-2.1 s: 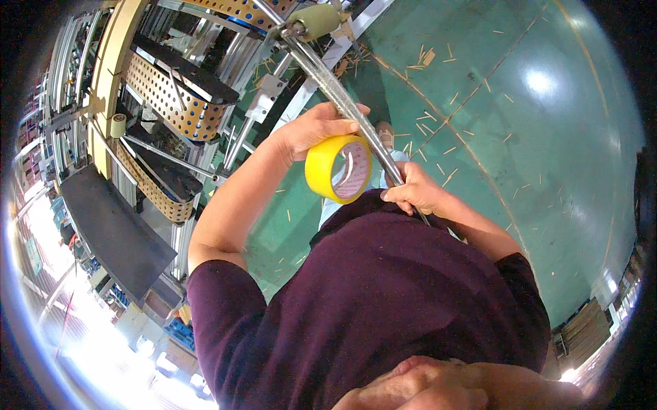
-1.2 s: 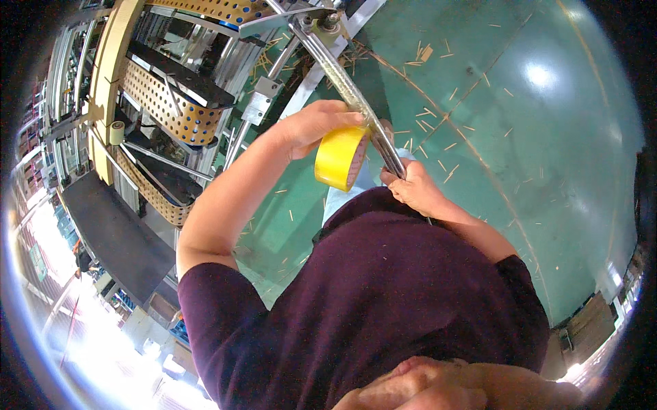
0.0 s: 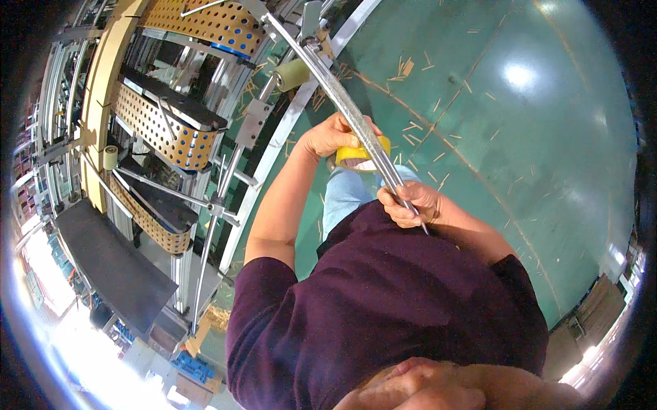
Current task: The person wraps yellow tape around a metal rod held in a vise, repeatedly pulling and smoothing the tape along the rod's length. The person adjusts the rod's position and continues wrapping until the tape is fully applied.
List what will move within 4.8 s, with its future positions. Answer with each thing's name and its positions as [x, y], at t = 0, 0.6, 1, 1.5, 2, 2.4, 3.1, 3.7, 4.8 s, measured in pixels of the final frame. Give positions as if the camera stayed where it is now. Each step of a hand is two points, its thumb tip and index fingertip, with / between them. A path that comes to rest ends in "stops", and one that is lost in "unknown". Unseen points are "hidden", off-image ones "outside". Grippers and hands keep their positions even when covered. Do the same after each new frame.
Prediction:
yellow tape roll: [362, 154] [404, 172] [427, 174] [413, 213] [391, 208] [396, 205] [381, 204] [373, 198] [375, 198]
metal rod with roller and brackets: [347, 108] [382, 106] [407, 82] [456, 120] [416, 145] [419, 173] [393, 181] [399, 174] [396, 179]
left hand: [359, 146]/[378, 130] [410, 172]/[420, 148] [447, 167]/[450, 148] [448, 196]/[467, 178] [424, 198]/[419, 190] [422, 185]/[410, 191] [399, 190]/[393, 194] [384, 185]/[383, 191] [389, 188]/[389, 193]
right hand: [401, 186]/[397, 204] [456, 228]/[428, 221] [454, 202]/[462, 195] [452, 253]/[429, 249] [395, 231]/[406, 223] [418, 223]/[415, 225] [393, 222]/[395, 221] [401, 192]/[400, 197] [396, 197]/[390, 199]

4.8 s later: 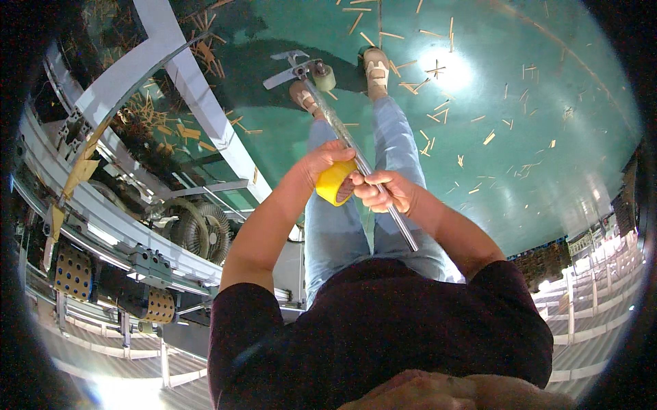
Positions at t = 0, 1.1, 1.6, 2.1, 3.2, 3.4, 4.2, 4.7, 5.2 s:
yellow tape roll: [338, 181] [338, 195] [337, 215] [345, 215] [341, 218] [342, 210] [342, 212] [348, 208] [348, 190]
metal rod with roller and brackets: [346, 138] [341, 132] [338, 154] [351, 152] [348, 150] [353, 145] [355, 149] [349, 146] [356, 136]
left hand: [351, 149]/[358, 151] [369, 162]/[365, 167] [357, 190]/[363, 184] [368, 188]/[373, 189] [363, 195]/[372, 188] [369, 188]/[372, 182] [368, 183]/[366, 182] [365, 183]/[371, 180] [358, 161]/[364, 160]
right hand: [362, 177]/[354, 183] [354, 194]/[363, 194] [360, 211]/[358, 221] [373, 224]/[381, 221] [376, 203]/[369, 227] [364, 214]/[371, 223] [373, 209]/[368, 226] [380, 189]/[381, 209] [372, 165]/[373, 179]

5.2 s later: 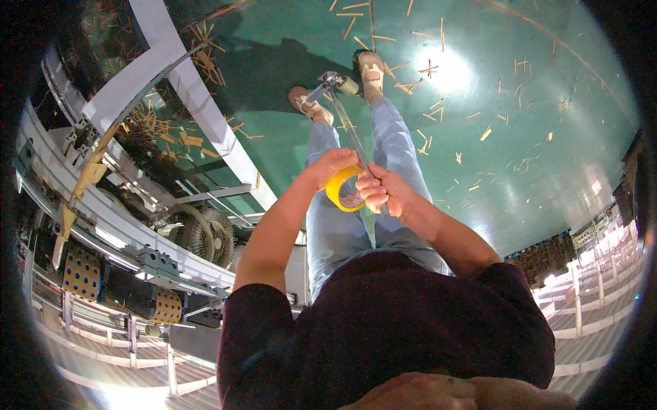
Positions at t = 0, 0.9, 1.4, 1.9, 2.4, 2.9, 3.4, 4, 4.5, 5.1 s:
yellow tape roll: [347, 189] [367, 164] [358, 167] [348, 159] [351, 156] [355, 155] [344, 155] [326, 157] [344, 152] [346, 149]
metal rod with roller and brackets: [352, 136] [360, 109] [350, 114] [342, 112] [338, 115] [344, 107] [329, 108] [320, 112] [331, 109] [338, 97]
left hand: [356, 160]/[361, 159] [377, 136]/[382, 135] [365, 141]/[370, 141] [356, 150]/[359, 142] [351, 146]/[356, 122] [364, 144]/[368, 127] [351, 131]/[335, 123] [335, 133]/[326, 137] [353, 122]/[353, 120] [354, 121]/[359, 117]
right hand: [369, 163]/[370, 176] [390, 137]/[388, 146] [382, 141]/[378, 154] [377, 144]/[375, 153] [374, 146]/[372, 154] [375, 147]/[378, 154] [364, 133]/[366, 144] [350, 140]/[352, 150] [357, 148]/[359, 161] [367, 126]/[362, 139]

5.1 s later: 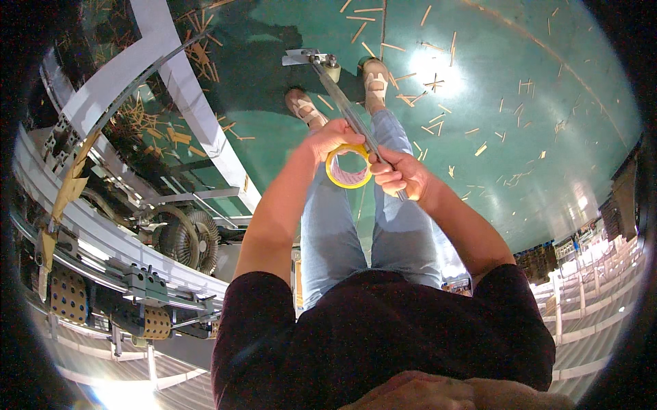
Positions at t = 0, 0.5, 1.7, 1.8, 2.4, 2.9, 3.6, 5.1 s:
yellow tape roll: [349, 166] [342, 148] [352, 199] [361, 210] [377, 285] [295, 353] [262, 388] [266, 393]
metal rod with roller and brackets: [348, 113] [343, 107] [345, 134] [347, 136] [284, 165] [162, 347] [166, 371] [140, 381]
left hand: [360, 138]/[365, 132] [352, 144]/[356, 124] [366, 180]/[368, 167] [374, 189]/[376, 175] [404, 286]/[374, 259] [293, 370]/[253, 355] [257, 406]/[214, 393] outside/[223, 402]
right hand: [376, 147]/[370, 161] [383, 144]/[380, 153] [384, 198]/[370, 210] [390, 205]/[379, 215] [419, 272]/[417, 269] [326, 350]/[335, 344] [286, 396]/[302, 388] outside

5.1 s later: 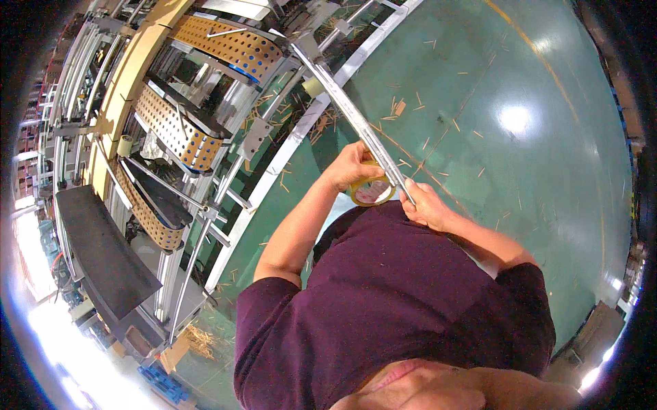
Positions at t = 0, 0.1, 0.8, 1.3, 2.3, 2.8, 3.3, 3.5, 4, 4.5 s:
yellow tape roll: [372, 187] [373, 184] [360, 192] [364, 190] [362, 199] [353, 183] [361, 175] [363, 172] [371, 157] [392, 164]
metal rod with roller and brackets: [355, 120] [354, 113] [328, 113] [336, 122] [335, 132] [334, 128] [317, 115] [333, 116] [348, 116] [356, 118]
left hand: [382, 172]/[385, 156] [386, 169]/[388, 152] [376, 176]/[372, 156] [371, 175]/[376, 151] [369, 182]/[377, 157] [359, 168]/[366, 152] [369, 154]/[371, 145] [368, 154]/[371, 143] [373, 142]/[368, 105] [396, 152]/[391, 126]
right hand: [407, 177]/[403, 198] [410, 175]/[406, 195] [400, 178]/[398, 200] [400, 181]/[397, 209] [392, 184]/[399, 197] [396, 176]/[388, 196] [384, 172]/[386, 172] [392, 150]/[393, 170] [399, 132]/[388, 155] [422, 138]/[423, 170]

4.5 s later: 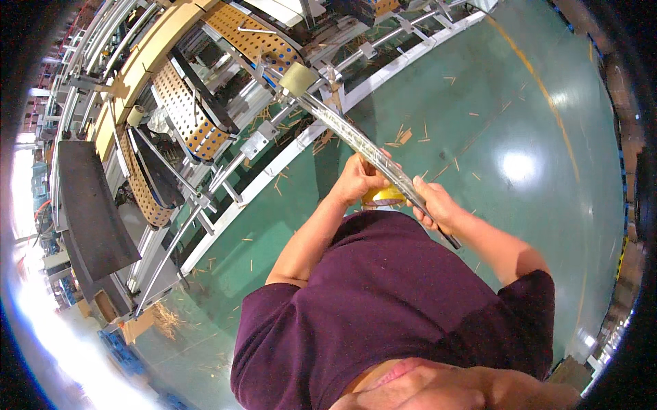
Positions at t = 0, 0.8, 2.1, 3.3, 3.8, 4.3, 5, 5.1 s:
yellow tape roll: [383, 195] [314, 198] [310, 121] [309, 110] [312, 106] [310, 106] [304, 119] [301, 123]
metal rod with roller and brackets: [359, 145] [282, 138] [289, 75] [288, 74] [294, 80] [294, 81] [300, 87] [300, 87]
metal hex key: [196, 111] [196, 111] [196, 111] [198, 109] [223, 93] [342, 113] [345, 128] [346, 127]
left hand: [389, 185]/[390, 159] [323, 179]/[318, 155] [316, 108]/[317, 102] [201, 114]/[193, 116] [223, 105]/[225, 106] [329, 124]/[326, 127] [312, 123]/[310, 109] [312, 122]/[309, 112]
right hand: [417, 177]/[411, 206] [345, 174]/[348, 202] [325, 115]/[336, 122] [323, 113]/[331, 121] [329, 105]/[331, 116] [336, 112]/[333, 109] [360, 98]/[343, 111] [362, 98]/[344, 110]

